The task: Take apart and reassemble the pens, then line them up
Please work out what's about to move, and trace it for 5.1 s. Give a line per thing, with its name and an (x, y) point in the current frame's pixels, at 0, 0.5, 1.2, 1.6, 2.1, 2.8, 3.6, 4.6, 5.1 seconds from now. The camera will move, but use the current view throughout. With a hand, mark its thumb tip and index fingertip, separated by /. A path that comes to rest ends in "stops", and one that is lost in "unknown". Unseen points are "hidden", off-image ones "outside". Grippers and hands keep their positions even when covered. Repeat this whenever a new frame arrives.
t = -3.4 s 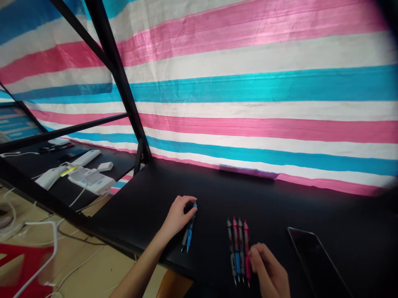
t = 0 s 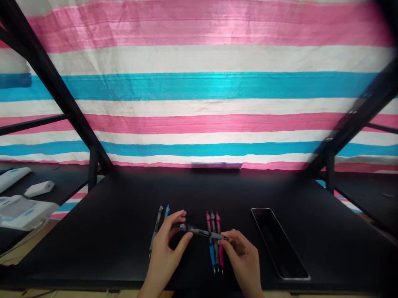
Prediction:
grey and black pen: (204, 233) (202, 234) (200, 234) (199, 234) (201, 234) (201, 233) (201, 235) (198, 236) (196, 230)
left hand: (188, 232)/(186, 216) (185, 232)/(184, 229) (183, 232)/(182, 229) (183, 231)/(181, 228) (178, 232)/(176, 229) (180, 232)/(178, 230) (183, 232)/(182, 230) (182, 231)/(181, 227) (180, 222)/(180, 215)
right hand: (219, 239)/(219, 239) (222, 235)/(220, 238) (225, 233)/(222, 241) (223, 234)/(221, 238) (243, 236)/(242, 233) (242, 236)/(241, 235) (225, 240)/(223, 233) (222, 240)/(223, 259) (224, 239)/(221, 254)

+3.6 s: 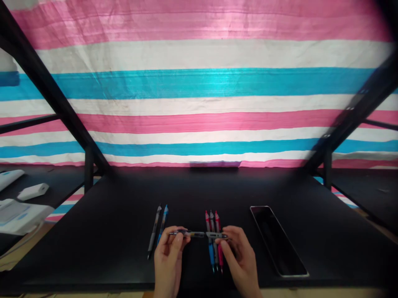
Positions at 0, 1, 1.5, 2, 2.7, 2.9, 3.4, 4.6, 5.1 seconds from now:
grey and black pen: (200, 235) (197, 237) (195, 230) (185, 247) (184, 243) (175, 236) (168, 225) (168, 218) (168, 218)
red pen with blue grip: (210, 242) (210, 242) (210, 242) (210, 242) (210, 242) (210, 242) (210, 242) (208, 243) (195, 234)
left hand: (181, 233)/(180, 230) (180, 232)/(180, 227) (178, 222)/(178, 215) (184, 218)/(179, 208) (184, 215)/(182, 209) (179, 208)/(177, 202) (177, 198)/(175, 193) (206, 243)/(216, 242) (189, 233)/(202, 234)
right hand: (224, 239)/(222, 232) (221, 240)/(223, 259) (223, 239)/(220, 253) (224, 236)/(222, 250) (223, 236)/(222, 251) (223, 236)/(223, 252) (222, 238)/(223, 254) (227, 234)/(227, 249) (223, 235)/(218, 245)

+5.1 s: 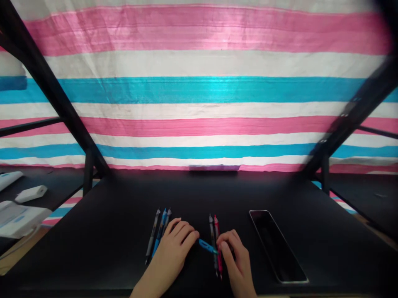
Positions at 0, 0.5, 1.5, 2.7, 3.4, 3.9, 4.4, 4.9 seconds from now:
left hand: (189, 237)/(201, 238) (190, 240)/(201, 241) (182, 235)/(181, 233) (180, 234)/(179, 233) (176, 234)/(177, 233) stops
right hand: (223, 240)/(217, 250) (215, 245)/(213, 247) (223, 238)/(219, 257) (223, 238)/(218, 242) (234, 238)/(231, 236) (242, 237)/(239, 236) (240, 239)/(237, 237) (238, 240)/(235, 239)

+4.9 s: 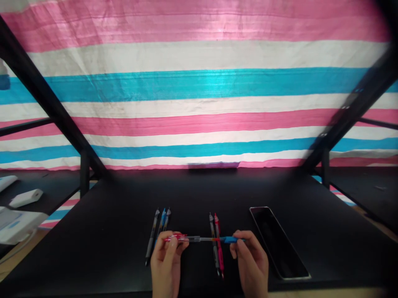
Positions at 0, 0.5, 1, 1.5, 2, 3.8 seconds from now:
red pen with blue grip: (200, 239) (197, 239) (195, 239) (194, 238) (194, 238) (185, 251)
left hand: (175, 238)/(176, 237) (180, 237)/(179, 235) (178, 234)/(177, 232) (178, 234)/(178, 234) (176, 234)/(177, 233) (185, 228)/(179, 213)
right hand: (239, 239)/(235, 238) (219, 243)/(220, 245) (220, 243)/(219, 237) (220, 241)/(216, 241) (218, 242)/(215, 236) (228, 238)/(218, 250)

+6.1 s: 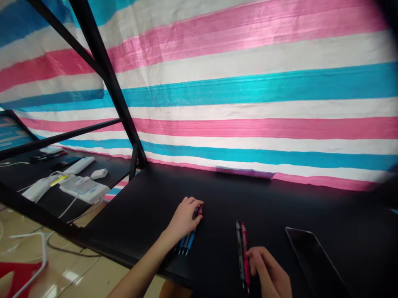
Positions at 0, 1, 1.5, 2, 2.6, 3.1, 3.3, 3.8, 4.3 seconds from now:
red pen with blue grip: (193, 230) (209, 210) stops
grey and black pen: (241, 255) (224, 237) (224, 243) (228, 235) (225, 238) stops
left hand: (200, 216)/(206, 206) (215, 235)/(229, 237) (219, 239)/(228, 248) (215, 228)/(212, 226) (210, 232)/(207, 229) (211, 232)/(208, 230) (211, 233)/(208, 229) (207, 230)/(206, 229) (205, 230)/(205, 229)

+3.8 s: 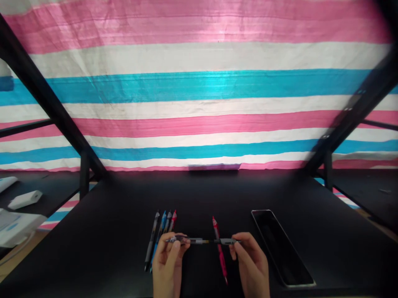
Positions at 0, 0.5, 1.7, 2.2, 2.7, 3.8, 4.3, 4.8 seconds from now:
grey and black pen: (201, 241) (201, 241) (198, 241) (197, 242) (198, 245) (199, 239) (186, 250) (182, 246)
left hand: (178, 240)/(178, 238) (176, 240)/(177, 238) (181, 239)/(179, 236) (181, 239)/(179, 236) (182, 239)/(181, 235) (188, 227)/(182, 214) (177, 225)/(173, 214) (178, 220)/(175, 208)
right hand: (235, 241)/(233, 238) (243, 242)/(241, 238) (226, 246)/(220, 238) (220, 246)/(216, 250) (224, 246)/(226, 273) (220, 250)/(220, 274) (232, 244)/(224, 267) (230, 244)/(224, 267)

